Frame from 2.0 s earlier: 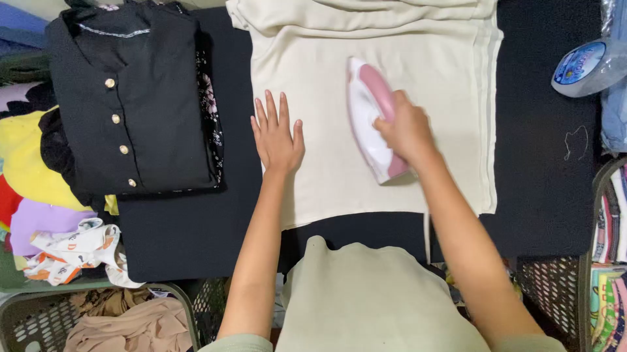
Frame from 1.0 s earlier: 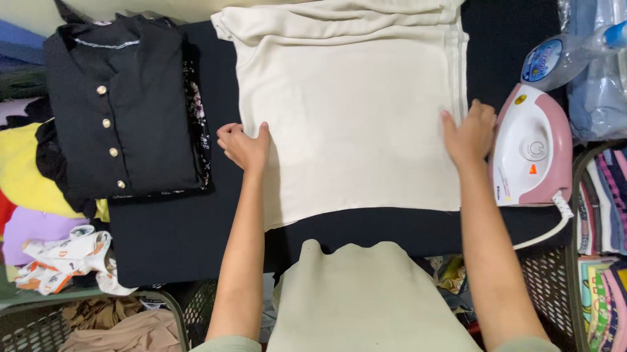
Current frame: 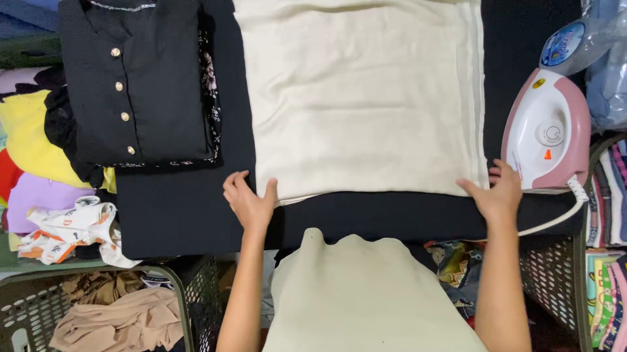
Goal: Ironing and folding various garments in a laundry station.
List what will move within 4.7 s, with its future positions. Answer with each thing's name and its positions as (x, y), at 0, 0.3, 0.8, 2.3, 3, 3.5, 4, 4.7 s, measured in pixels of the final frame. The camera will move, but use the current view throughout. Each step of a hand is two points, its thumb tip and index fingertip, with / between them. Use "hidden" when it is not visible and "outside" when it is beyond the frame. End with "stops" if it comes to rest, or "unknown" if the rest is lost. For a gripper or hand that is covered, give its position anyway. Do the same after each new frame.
pink and white iron: (546, 131) (546, 131) (546, 131) (322, 139) (373, 150) (442, 110) (474, 108) (540, 119)
cream cloth: (364, 98) (362, 99) (364, 117) (361, 104) stops
left hand: (275, 182)/(247, 172) (278, 176)/(267, 180) (273, 207)/(249, 191) (293, 184)/(257, 172) (295, 126)/(269, 108) (315, 120)/(288, 98) (312, 119)/(285, 97) (262, 134)/(240, 130)
right hand: (460, 181)/(490, 166) (450, 164)/(471, 162) (475, 201)/(491, 193) (331, 148)/(318, 133) (386, 155)/(383, 141) (454, 109)/(470, 95) (488, 107)/(506, 98) (449, 127)/(480, 120)

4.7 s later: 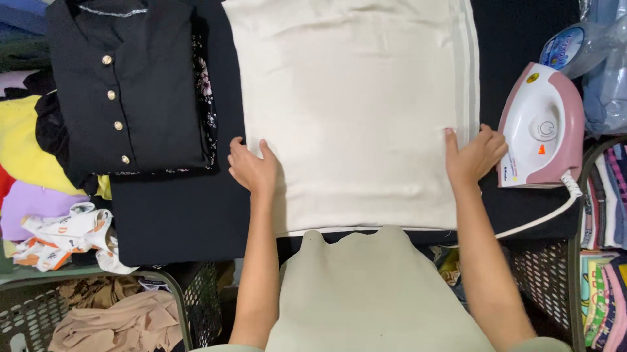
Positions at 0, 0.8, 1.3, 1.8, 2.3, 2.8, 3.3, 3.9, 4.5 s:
pink and white iron: (541, 127) (541, 127) (543, 126) (407, 142) (388, 133) (362, 103) (320, 74) (288, 68) (505, 112)
cream cloth: (359, 113) (355, 126) stops
left hand: (262, 142)/(239, 138) (244, 190)/(233, 187) (335, 162)/(301, 135) (355, 174)/(314, 143) (332, 169)/(298, 145) (287, 175)/(251, 161) (282, 173)/(245, 161) (282, 173)/(245, 163) (280, 176)/(242, 165)
right hand: (449, 134)/(480, 126) (459, 184)/(465, 177) (562, 138)/(583, 125) (430, 140)/(423, 136) (413, 143)/(403, 125) (380, 106)/(379, 92) (333, 71)/(332, 54) (301, 61)/(298, 50) (524, 122)/(538, 114)

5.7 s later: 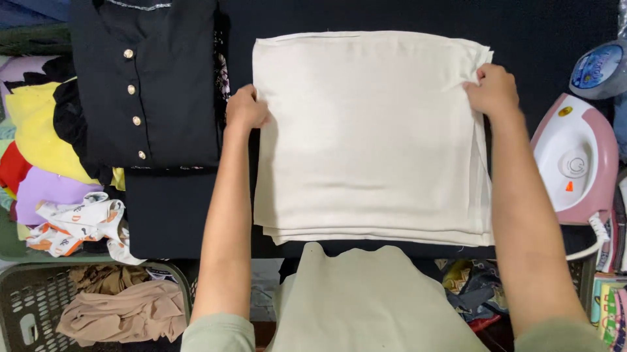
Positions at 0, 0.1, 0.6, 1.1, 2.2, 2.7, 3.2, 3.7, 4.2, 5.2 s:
cream cloth: (370, 137) (372, 135) (380, 116) (380, 119) (384, 101) (375, 130) (379, 106) (386, 111) (401, 115) (404, 124)
left hand: (265, 104)/(259, 105) (257, 77)/(254, 73) (325, 179)/(322, 180) (289, 220)/(297, 210) (279, 161)/(284, 153) (281, 215)/(285, 213) (265, 123)/(272, 119) (271, 82)/(254, 75) (334, 106)/(349, 90) (367, 135)/(368, 132)
right hand: (464, 86)/(478, 79) (483, 60)/(491, 55) (421, 160)/(422, 157) (398, 218)/(401, 210) (432, 199)/(429, 187) (487, 237)/(472, 226) (510, 119)/(512, 101) (332, 130)/(328, 124) (392, 187)/(375, 177) (383, 133)/(368, 111)

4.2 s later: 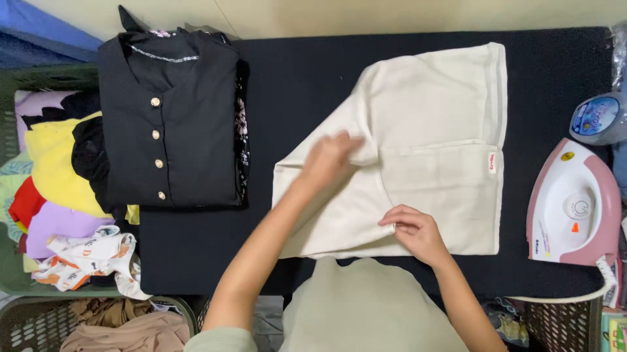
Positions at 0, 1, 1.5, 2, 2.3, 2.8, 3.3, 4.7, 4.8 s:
cream cloth: (408, 162) (411, 175) (410, 171) (412, 168) (424, 196) (402, 162) (421, 95) (432, 109) (427, 141)
left hand: (344, 154)/(358, 140) (378, 188)/(379, 185) (375, 196)/(370, 182) (314, 218)/(299, 207) (279, 222)/(269, 220) (265, 112)/(242, 126) (223, 197)/(200, 215) (245, 224)/(234, 201) (267, 239)/(257, 232)
right hand: (400, 231)/(383, 222) (393, 187)/(380, 167) (394, 188)/(397, 184) (472, 164)/(486, 165) (538, 218)/(553, 223) (623, 98)/outside outside outside outside/(626, 207)

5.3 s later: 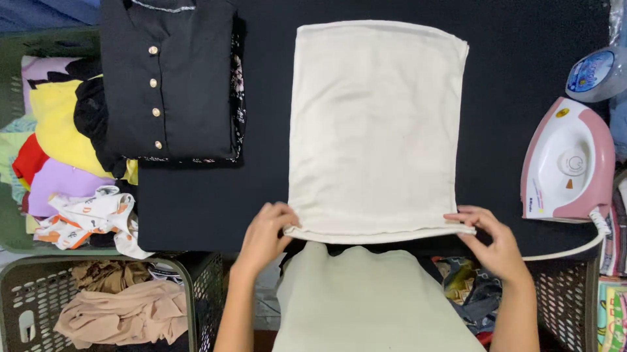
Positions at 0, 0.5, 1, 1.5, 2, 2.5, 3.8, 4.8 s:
cream cloth: (377, 132) (373, 104) (373, 104) (375, 108) (375, 113) (383, 111) (369, 134) (368, 134)
left hand: (291, 235)/(296, 225) (307, 125)/(299, 132) (291, 162)/(291, 166) (293, 176)/(288, 169) (295, 185)/(300, 169) (277, 75)/(298, 61) (288, 184)/(309, 162) (309, 154)/(292, 147)
right hand: (462, 231)/(468, 227) (445, 123)/(444, 128) (438, 169)/(442, 165) (439, 185)/(450, 173) (445, 190)/(440, 175) (507, 96)/(494, 88) (432, 193)/(428, 171) (426, 153)/(440, 143)

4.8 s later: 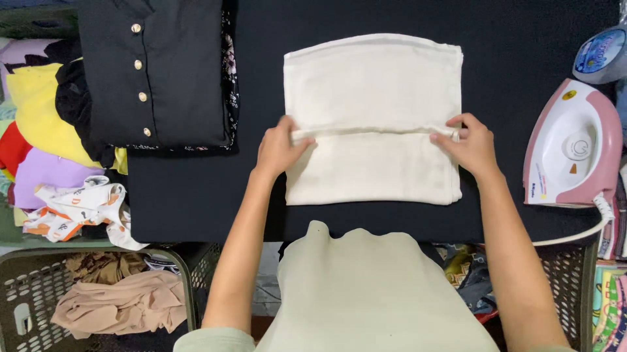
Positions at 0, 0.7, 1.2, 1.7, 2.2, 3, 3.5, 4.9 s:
cream cloth: (372, 121) (373, 120) (375, 125) (372, 120) (370, 132) (369, 91) (368, 89) (408, 99)
left hand: (311, 143)/(293, 136) (300, 181)/(285, 175) (356, 205)/(346, 170) (327, 196)/(340, 179) (284, 204)/(298, 175) (299, 125)/(291, 125) (290, 130)/(284, 129) (294, 106)/(296, 94)
right hand: (433, 141)/(447, 131) (442, 169)/(463, 168) (376, 203)/(382, 174) (417, 200)/(397, 174) (439, 197)/(432, 173) (440, 100)/(442, 103) (438, 117)/(445, 106) (520, 94)/(512, 86)

